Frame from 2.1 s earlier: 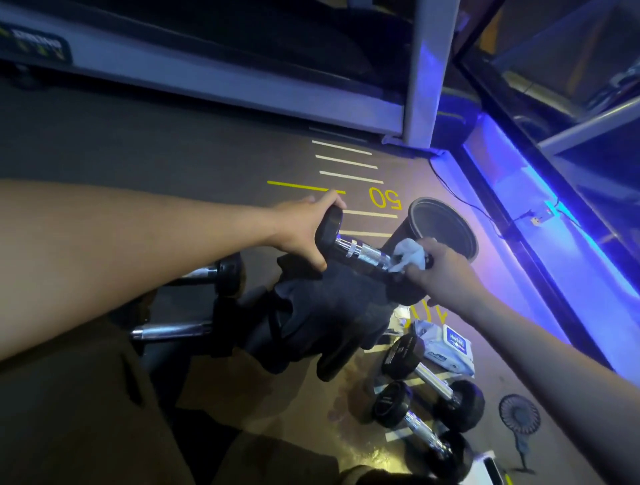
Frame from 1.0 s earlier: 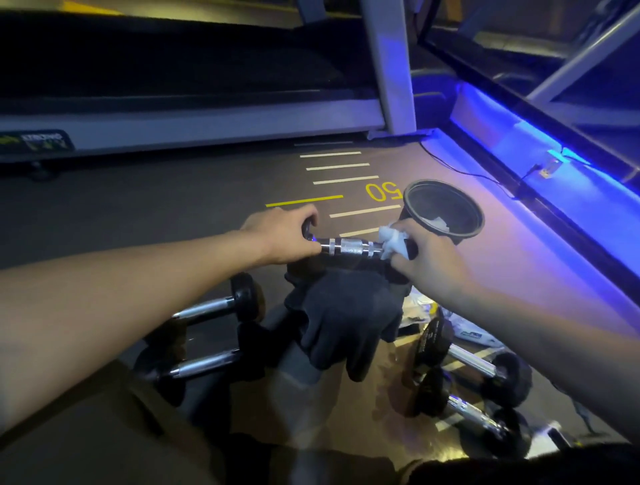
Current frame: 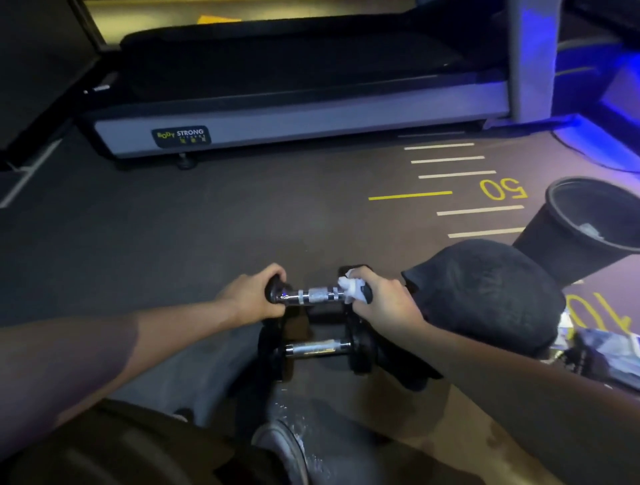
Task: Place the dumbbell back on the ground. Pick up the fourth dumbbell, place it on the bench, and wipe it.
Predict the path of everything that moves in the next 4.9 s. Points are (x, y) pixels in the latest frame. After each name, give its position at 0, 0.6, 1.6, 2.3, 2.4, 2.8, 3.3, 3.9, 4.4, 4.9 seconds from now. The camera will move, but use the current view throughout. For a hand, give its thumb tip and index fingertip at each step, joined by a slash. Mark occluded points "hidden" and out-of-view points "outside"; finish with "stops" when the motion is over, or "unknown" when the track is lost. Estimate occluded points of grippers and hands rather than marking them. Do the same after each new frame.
black dumbbell with plain chrome handle: (626, 406) (626, 406) (626, 406) (618, 404) (616, 406) (596, 405) (589, 408) (580, 373) outside (527, 227)
crumpled white wet wipe: (352, 288) (350, 295) outside outside outside outside outside outside outside outside
left hand: (284, 308)/(282, 282) (285, 319)/(288, 288) (547, 280)/(551, 242) (639, 420)/outside (633, 418)/(634, 385) (610, 401)/(608, 360) (603, 395)/(609, 354) (599, 361)/(613, 335) outside (536, 220)/(549, 185)
right hand: (355, 300)/(350, 274) (351, 301)/(346, 282) outside outside outside outside outside outside outside outside

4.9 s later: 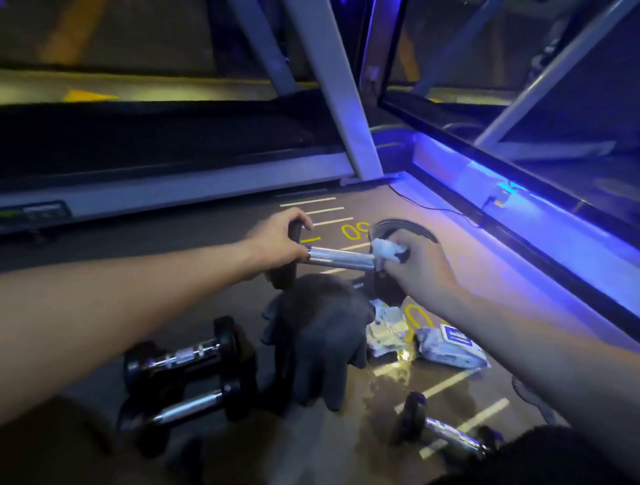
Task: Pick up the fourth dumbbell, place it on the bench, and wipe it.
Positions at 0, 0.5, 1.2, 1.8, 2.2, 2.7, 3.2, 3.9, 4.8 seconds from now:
black dumbbell with plain chrome handle: (342, 259) (319, 268) (310, 274) (306, 280) (300, 283) (306, 285) (306, 281) (302, 284) (306, 280)
crumpled white wet wipe: (387, 251) (359, 271) (353, 275) (307, 263) (292, 260) (294, 274) (291, 278) (287, 281) (290, 285)
left hand: (307, 255)/(310, 231) (293, 270)/(298, 246) (282, 307)/(287, 246) (280, 307)/(281, 242) (281, 305)/(282, 241) (281, 306)/(283, 243) (281, 305)/(283, 243) (278, 307)/(280, 246) (278, 307)/(278, 250)
right hand: (381, 263)/(384, 259) (359, 281)/(357, 273) (357, 287)/(353, 280) (314, 272)/(311, 263) (290, 272)/(296, 272) (293, 279)/(296, 278) (281, 286)/(288, 273) (286, 292)/(293, 284) (289, 288)/(294, 279)

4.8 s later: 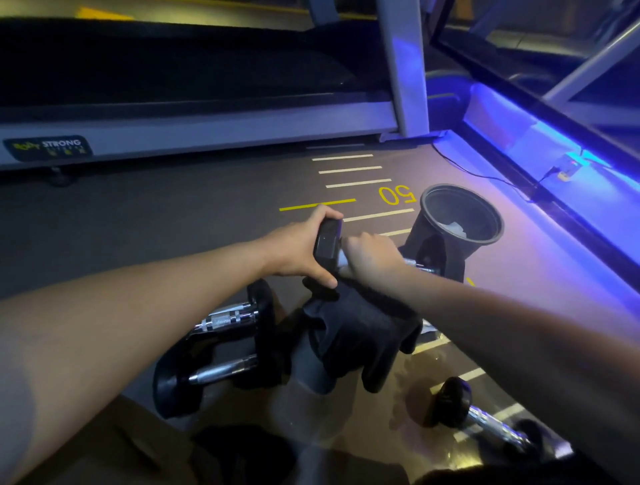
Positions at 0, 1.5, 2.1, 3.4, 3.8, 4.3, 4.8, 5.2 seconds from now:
crumpled white wet wipe: (343, 259) (346, 256) (364, 265) (353, 260) (362, 260) (358, 258) (360, 260) (385, 268)
left hand: (337, 287)/(338, 218) (339, 286)/(340, 218) (340, 285)/(340, 218) (337, 285)/(339, 219) (336, 278)/(338, 217) (337, 278)/(339, 216) (346, 277)/(347, 221) (347, 276)/(348, 221)
right hand: (343, 263)/(348, 252) (345, 267)/(351, 254) (376, 289)/(383, 270) (360, 266)/(364, 255) (363, 282)/(375, 279) (365, 272)/(370, 267) (367, 276)/(367, 273) (405, 284)/(407, 265)

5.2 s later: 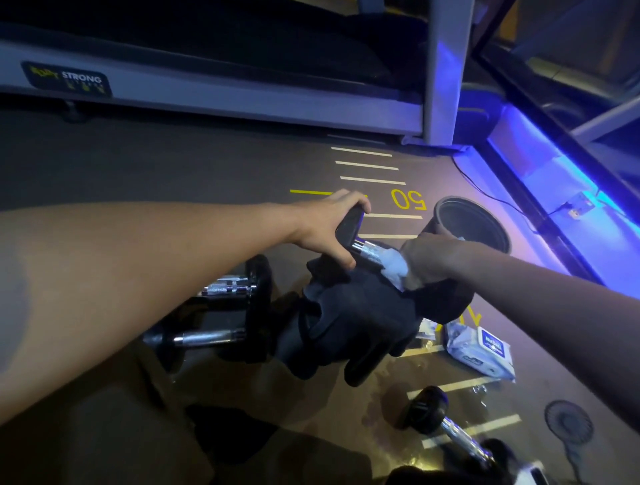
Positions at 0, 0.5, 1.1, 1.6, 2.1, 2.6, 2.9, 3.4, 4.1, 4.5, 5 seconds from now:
black dumbbell with plain chrome handle: (396, 262) (394, 261) (395, 262) (394, 265) (397, 264) (397, 264) (395, 265) (395, 266) (394, 262) (391, 263) (329, 212)
crumpled white wet wipe: (393, 266) (407, 273) (423, 280) (419, 278) (428, 283) (429, 280) (423, 285) (440, 268) (438, 262) (435, 265) (371, 211)
left hand: (356, 266)/(367, 211) (352, 263)/(364, 209) (355, 265)/(367, 210) (354, 269)/(366, 213) (354, 269)/(364, 213) (352, 271)/(363, 215) (352, 273)/(363, 215) (368, 251)/(367, 217) (372, 242)/(367, 210) (359, 241)/(368, 217) (291, 202)/(296, 167)
right hand: (410, 285)/(416, 267) (393, 273)/(393, 246) (418, 295)/(429, 280) (413, 288)/(428, 263) (424, 296)/(430, 281) (435, 297)/(429, 288) (416, 296)/(435, 273) (438, 276)/(438, 259) (439, 272)/(441, 240) (437, 277)/(439, 248) (376, 227)/(378, 198)

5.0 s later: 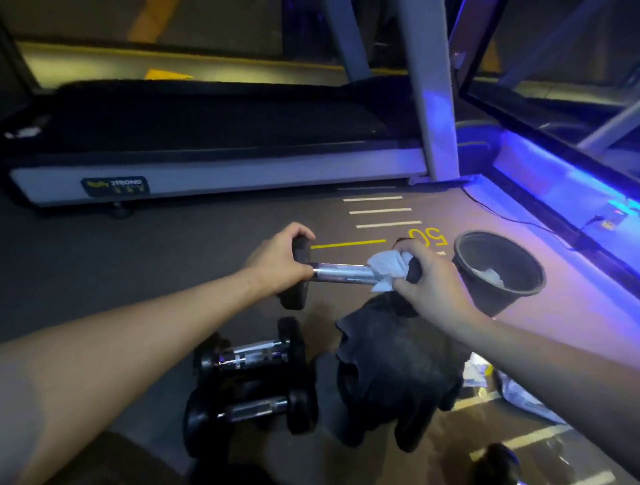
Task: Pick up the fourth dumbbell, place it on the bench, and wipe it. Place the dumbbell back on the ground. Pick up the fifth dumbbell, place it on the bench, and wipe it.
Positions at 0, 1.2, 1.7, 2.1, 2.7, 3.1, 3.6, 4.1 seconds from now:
black dumbbell with plain chrome handle: (350, 274) (245, 306) (247, 307) (247, 307) (247, 307) (247, 307) hidden hidden
small black dumbbell with banded chrome handle: (515, 481) (515, 481) (515, 481) (515, 481) (515, 481) (515, 481) outside outside
crumpled white wet wipe: (389, 268) (267, 298) (271, 271) (410, 243) (608, 414) outside outside outside
left hand: (313, 271)/(314, 239) (219, 307)/(218, 292) (232, 281)/(227, 255) (344, 249)/(348, 208) (578, 412)/(565, 361) (546, 482)/(546, 445) outside/(524, 452) (516, 477)/(525, 458)
right hand: (396, 283)/(394, 255) (274, 296)/(272, 292) (279, 271)/(275, 265) (416, 252)/(419, 240) (626, 428)/(629, 418) outside outside outside

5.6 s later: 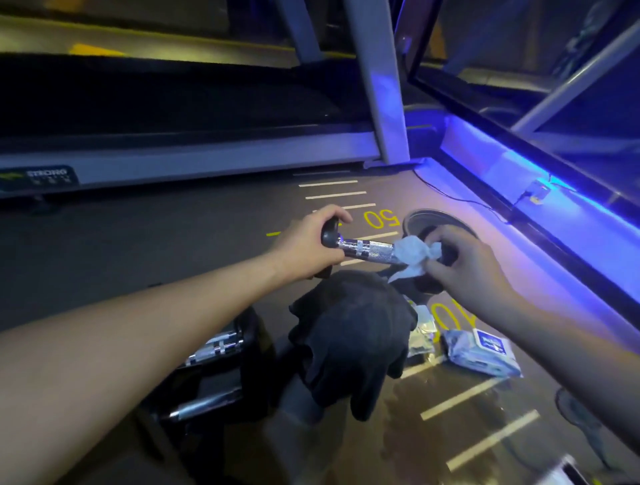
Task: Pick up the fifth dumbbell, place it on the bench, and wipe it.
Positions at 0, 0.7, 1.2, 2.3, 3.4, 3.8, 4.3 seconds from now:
small black dumbbell with banded chrome handle: (377, 251) (380, 284) (378, 284) (368, 270) (363, 267) (359, 265) (365, 271)
crumpled white wet wipe: (414, 254) (408, 290) (409, 292) (395, 282) (369, 239) (364, 236) hidden
left hand: (338, 252)/(351, 222) (349, 287)/(357, 244) (338, 313)/(342, 242) (336, 274)/(347, 204) (338, 278)/(353, 205) (337, 280)/(349, 206) (343, 283)/(355, 208)
right hand: (430, 268)/(427, 252) (416, 300)/(413, 286) (416, 297)/(417, 288) (396, 283)/(404, 278) (357, 248)/(372, 225) (343, 267)/(349, 242) (337, 260)/(348, 239)

